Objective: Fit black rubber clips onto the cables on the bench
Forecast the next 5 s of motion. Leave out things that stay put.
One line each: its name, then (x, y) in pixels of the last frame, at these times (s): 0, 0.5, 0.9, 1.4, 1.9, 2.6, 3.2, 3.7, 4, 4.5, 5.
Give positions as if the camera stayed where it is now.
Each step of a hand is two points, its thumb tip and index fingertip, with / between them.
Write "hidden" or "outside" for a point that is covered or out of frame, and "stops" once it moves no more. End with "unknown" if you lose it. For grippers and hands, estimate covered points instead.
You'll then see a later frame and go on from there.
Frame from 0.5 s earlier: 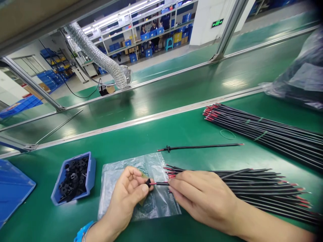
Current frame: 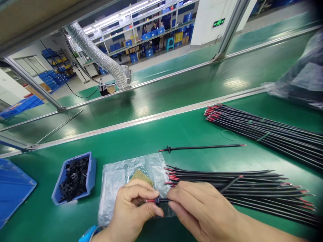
black cable with red wire ends: (202, 198) (202, 206) (203, 204) (204, 152) stops
black rubber clip: (157, 200) (164, 208) (166, 206) (170, 154) stops
black cable with red wire ends: hidden hidden hidden hidden hidden hidden (206, 175) (203, 187) (202, 191) (207, 199) (209, 206)
black rubber clip: hidden hidden hidden hidden (70, 158) (142, 182) (151, 185) (145, 183) (149, 186) (156, 195) (162, 205)
left hand: (166, 211)/(159, 199) (177, 216)/(171, 206) (177, 216)/(172, 202) (83, 165)/(82, 160) (75, 158)/(72, 160) (144, 185)/(141, 178) (146, 188)/(154, 181) (147, 178)/(138, 176) (152, 190)/(142, 176) (165, 209)/(153, 186) (166, 213)/(163, 200)
right hand: (176, 203)/(169, 204) (174, 206)/(177, 223) (175, 203)/(175, 219) (176, 152)/(175, 154) (186, 171)/(188, 174) (189, 168)/(198, 177) (181, 173)/(179, 177) (177, 186)/(171, 189) (180, 189)/(173, 194) (184, 203)/(175, 204) (184, 208)/(179, 217)

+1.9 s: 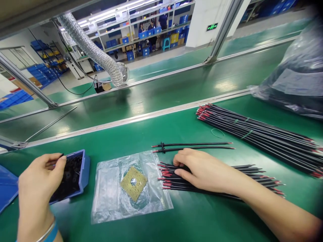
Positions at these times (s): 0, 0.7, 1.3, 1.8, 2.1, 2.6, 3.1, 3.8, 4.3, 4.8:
black cable with red wire ends: hidden hidden (196, 170) (192, 181) (192, 185) (196, 192) (197, 198) (198, 200) (200, 200) (194, 143)
black rubber clip: (62, 156) (136, 178) (145, 182) (139, 179) (143, 182) (150, 190) (155, 199) (163, 199) (163, 198) (169, 145)
left hand: (67, 157)/(65, 158) (138, 181)/(135, 175) (140, 185)/(148, 177) (141, 174)/(132, 172) (145, 186)/(136, 173) (158, 203)/(147, 182) (159, 207)/(156, 195) (166, 206)/(168, 194) (167, 210)/(165, 193) (88, 160)/(87, 151)
right hand: (178, 167)/(180, 170) (181, 163)/(189, 172) (173, 168)/(172, 173) (170, 181)/(164, 184) (172, 183)/(165, 188) (175, 196)/(167, 198) (175, 201)/(171, 210) (170, 196)/(174, 214) (170, 198)/(171, 213) (175, 145)/(172, 145)

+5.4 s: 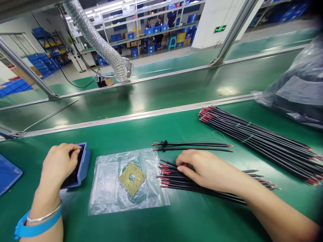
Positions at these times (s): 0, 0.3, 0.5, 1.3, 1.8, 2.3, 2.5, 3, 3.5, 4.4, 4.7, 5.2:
black cable with red wire ends: hidden hidden hidden (198, 179) (201, 183) (202, 187) (200, 192) (198, 200) (195, 195) (196, 143) (194, 142) (193, 139)
black rubber clip: hidden (71, 142) (126, 166) (142, 176) (147, 178) (152, 186) (154, 189) (162, 199) (159, 195) (165, 141) (163, 141) (163, 138)
left hand: (78, 149)/(80, 150) (70, 146)/(68, 144) (122, 165)/(124, 165) (137, 168)/(135, 179) (147, 185)/(141, 174) (153, 195)/(146, 178) (158, 198)/(152, 188) (165, 205)/(165, 196) (165, 202)/(157, 194) (73, 154)/(72, 153) unknown
right hand: (180, 163)/(182, 170) (182, 169)/(187, 174) (182, 166)/(190, 171) (169, 178)/(164, 184) (173, 181)/(166, 186) (173, 191)/(164, 193) (172, 194)/(169, 203) (172, 198)/(168, 213) (167, 195)/(167, 210) (171, 145)/(168, 145) (174, 144)/(169, 141) (181, 166)/(185, 170)

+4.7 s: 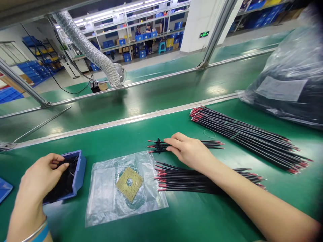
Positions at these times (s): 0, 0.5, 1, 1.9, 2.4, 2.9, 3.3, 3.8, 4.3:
black cable with red wire ends: hidden hidden (200, 163) (201, 172) (201, 171) (191, 178) (192, 177) (189, 181) (185, 194)
black rubber clip: hidden (101, 164) (131, 178) (122, 174) (139, 180) (135, 180) (137, 180) (140, 185) (146, 196)
right hand: (169, 146)/(164, 143) (176, 168)/(181, 171) (177, 156)/(181, 161) (167, 167)/(168, 169) (164, 173)/(165, 167) (162, 178)/(159, 181) (164, 179)/(161, 180) (165, 185)/(159, 187) (164, 198)/(164, 208)

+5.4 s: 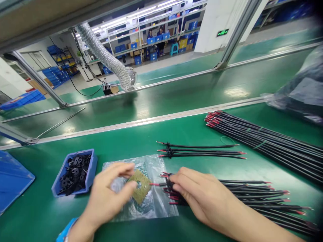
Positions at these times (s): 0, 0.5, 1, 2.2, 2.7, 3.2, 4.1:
black cable with red wire ends: (207, 186) (201, 157) (201, 149) (201, 144) hidden hidden hidden
black rubber clip: (169, 184) (177, 155) (173, 146) (172, 145) hidden hidden hidden
black rubber clip: hidden hidden hidden (140, 178) (149, 183) (120, 179) (138, 195)
left hand: (132, 182)/(132, 166) (83, 159)/(81, 156) unknown
right hand: (180, 181)/(173, 184) (183, 155)/(179, 157) (179, 147)/(174, 145) (177, 144)/(174, 143) (187, 175)/(189, 178) unknown

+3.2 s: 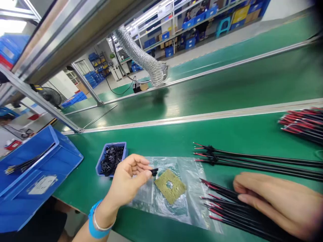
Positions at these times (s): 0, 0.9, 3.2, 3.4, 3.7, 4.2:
black cable with red wire ends: hidden (278, 230) hidden outside outside outside
black rubber clip: (153, 172) (171, 192) hidden hidden (206, 231) (212, 237)
left hand: (153, 171)/(149, 166) (167, 188)/(161, 183) unknown

